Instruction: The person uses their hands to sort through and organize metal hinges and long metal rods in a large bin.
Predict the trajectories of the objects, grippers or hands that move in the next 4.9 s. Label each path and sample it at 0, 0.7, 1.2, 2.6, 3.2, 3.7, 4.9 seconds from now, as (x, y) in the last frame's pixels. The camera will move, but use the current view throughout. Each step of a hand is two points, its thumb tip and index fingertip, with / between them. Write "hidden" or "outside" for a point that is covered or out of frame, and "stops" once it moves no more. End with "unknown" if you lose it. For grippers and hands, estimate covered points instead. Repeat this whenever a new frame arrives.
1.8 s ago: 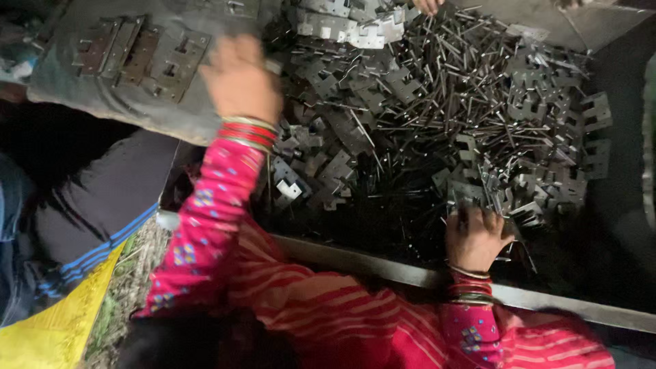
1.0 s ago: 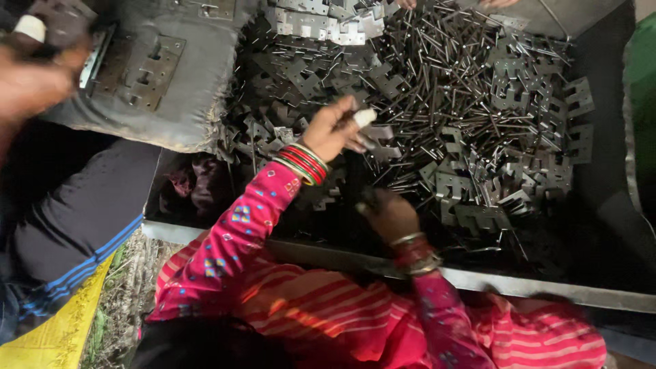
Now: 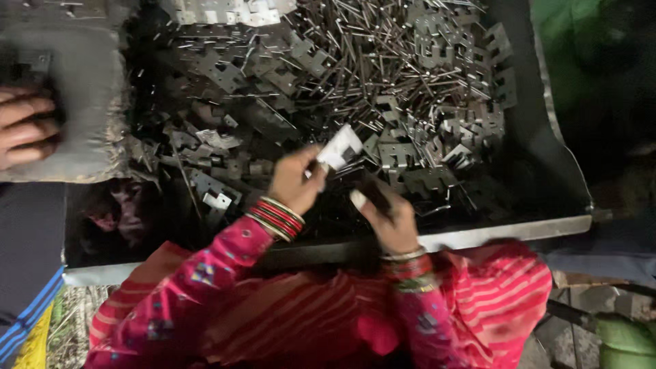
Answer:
steel hinge leaf: (339, 150) (67, 78) (60, 100) stops
steel hinge leaf: hidden hidden hidden (260, 127) (324, 127) (339, 152) (43, 74)
steel hinge leaf: hidden (465, 225) (461, 171) (326, 193) (405, 188) hidden hidden
left hand: (321, 167)/(322, 149) (78, 80)/(42, 63) (239, 148)/(239, 148) (282, 155)/(278, 146) (323, 138)/(314, 122) (327, 169)/(331, 158) (46, 64)/outside
right hand: (365, 204)/(373, 185) (441, 222)/(448, 216) (478, 200)/(482, 194) (336, 201)/(329, 191) (414, 168)/(405, 164) (384, 201)/(403, 179) (411, 191)/(421, 184)

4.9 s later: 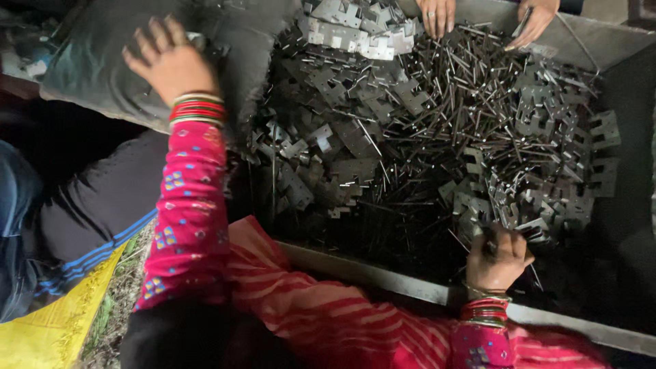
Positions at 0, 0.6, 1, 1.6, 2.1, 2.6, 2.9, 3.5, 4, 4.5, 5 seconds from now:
steel hinge leaf: (193, 45) (165, 66) (165, 66) (165, 66) (165, 66) (165, 66) (165, 66) (165, 66) (165, 66) hidden hidden
steel hinge leaf: hidden hidden (349, 133) (431, 207) (362, 121) (204, 56) (202, 68) (202, 68) (202, 68) hidden hidden
steel hinge leaf: (490, 236) (484, 226) (384, 198) (443, 222) hidden hidden hidden hidden hidden hidden hidden
steel hinge leaf: hidden hidden hidden hidden hidden hidden hidden (354, 146) (402, 140) (414, 176) (202, 59)
steel hinge leaf: hidden hidden hidden hidden hidden (495, 224) (525, 214) (393, 203) (483, 221) hidden hidden
left hand: (200, 38)/(171, 15) (355, 166)/(355, 156) (358, 161)/(354, 153) (434, 229)/(424, 203) (355, 145)/(364, 120) (232, 67)/(208, 41) (357, 161)/(352, 164) (358, 169)/(358, 166) (400, 143)/(399, 133) (400, 192)/(402, 175) (220, 75)/(215, 58)
right hand: (477, 232)/(490, 228) (525, 220)/(489, 206) (384, 208)/(383, 201) (457, 216)/(438, 204) (447, 230)/(472, 235) (480, 218)/(484, 219) (514, 236)/(522, 224) (394, 209)/(395, 201) (484, 214)/(477, 203) (438, 206)/(455, 197) (456, 211)/(472, 200)

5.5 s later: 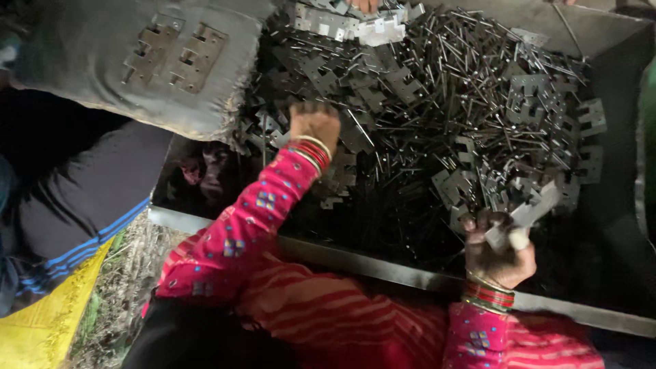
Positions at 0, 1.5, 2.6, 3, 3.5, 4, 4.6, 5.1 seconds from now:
steel hinge leaf: hidden (373, 121) (130, 31) hidden hidden hidden hidden hidden
steel hinge leaf: (525, 215) (439, 158) hidden hidden hidden hidden hidden hidden
steel hinge leaf: hidden hidden hidden hidden (332, 131) (377, 163) (395, 181) (179, 40)
steel hinge leaf: hidden hidden hidden (487, 199) (440, 172) (455, 165) (406, 188) hidden
left hand: (327, 125)/(323, 120) (369, 118)/(373, 108) (124, 41)/(111, 17) (341, 134)/(333, 130) (342, 166)/(340, 147) (376, 150)/(374, 138) (398, 196)/(395, 174) (197, 55)/(188, 36)
right hand: (512, 236)/(516, 211) (423, 156)/(430, 153) (437, 199)/(453, 187) (497, 198)/(497, 181) (425, 173)/(430, 172) (443, 162)/(452, 161) (421, 188)/(404, 189) (430, 189)/(451, 183)

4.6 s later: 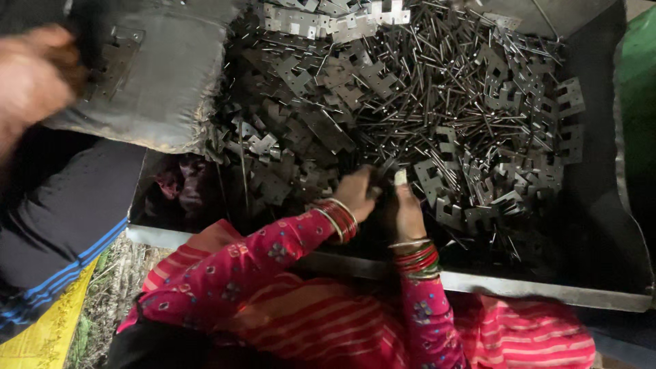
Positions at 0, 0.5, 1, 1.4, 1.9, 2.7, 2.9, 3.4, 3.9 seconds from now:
steel hinge leaf: (377, 176) (146, 49) (149, 72) stops
steel hinge leaf: hidden hidden hidden (331, 107) (364, 137) (383, 149) (326, 107) (96, 42) hidden
steel hinge leaf: hidden hidden (435, 184) (453, 172) (415, 157) hidden hidden hidden hidden
steel hinge leaf: hidden hidden hidden hidden hidden hidden hidden (476, 219) (506, 198)
left hand: (383, 191)/(379, 169) (168, 64)/(157, 45) (323, 138)/(334, 117) (341, 136)/(343, 126) (361, 120)/(363, 114) (369, 164)/(370, 143) (320, 125)/(319, 105) (92, 53)/(79, 33) (348, 154)/(349, 147)
right hand: (406, 181)/(390, 184) (416, 182)/(436, 174) (447, 174)/(444, 166) (451, 167)/(450, 164) (408, 165)/(414, 161) (408, 201)/(425, 194) (430, 222)/(451, 213) (453, 209)/(463, 205) (502, 229)/(498, 209)

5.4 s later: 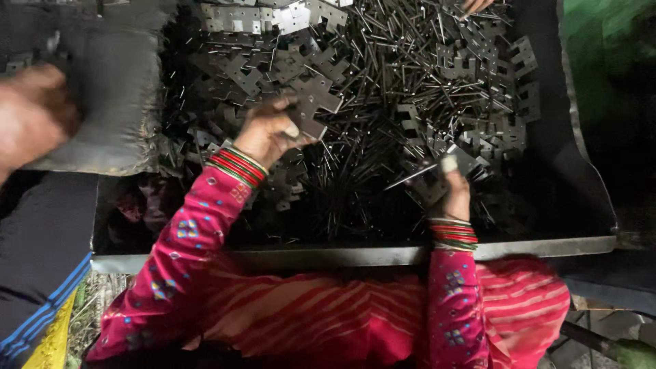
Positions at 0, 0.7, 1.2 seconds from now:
steel hinge leaf: (311, 106) (105, 70) (71, 96)
left hand: (297, 127)/(309, 101) (119, 89)/(108, 81) (270, 129)/(270, 127)
right hand: (438, 167)/(431, 162) (395, 196)/(412, 187) (414, 189)/(422, 182)

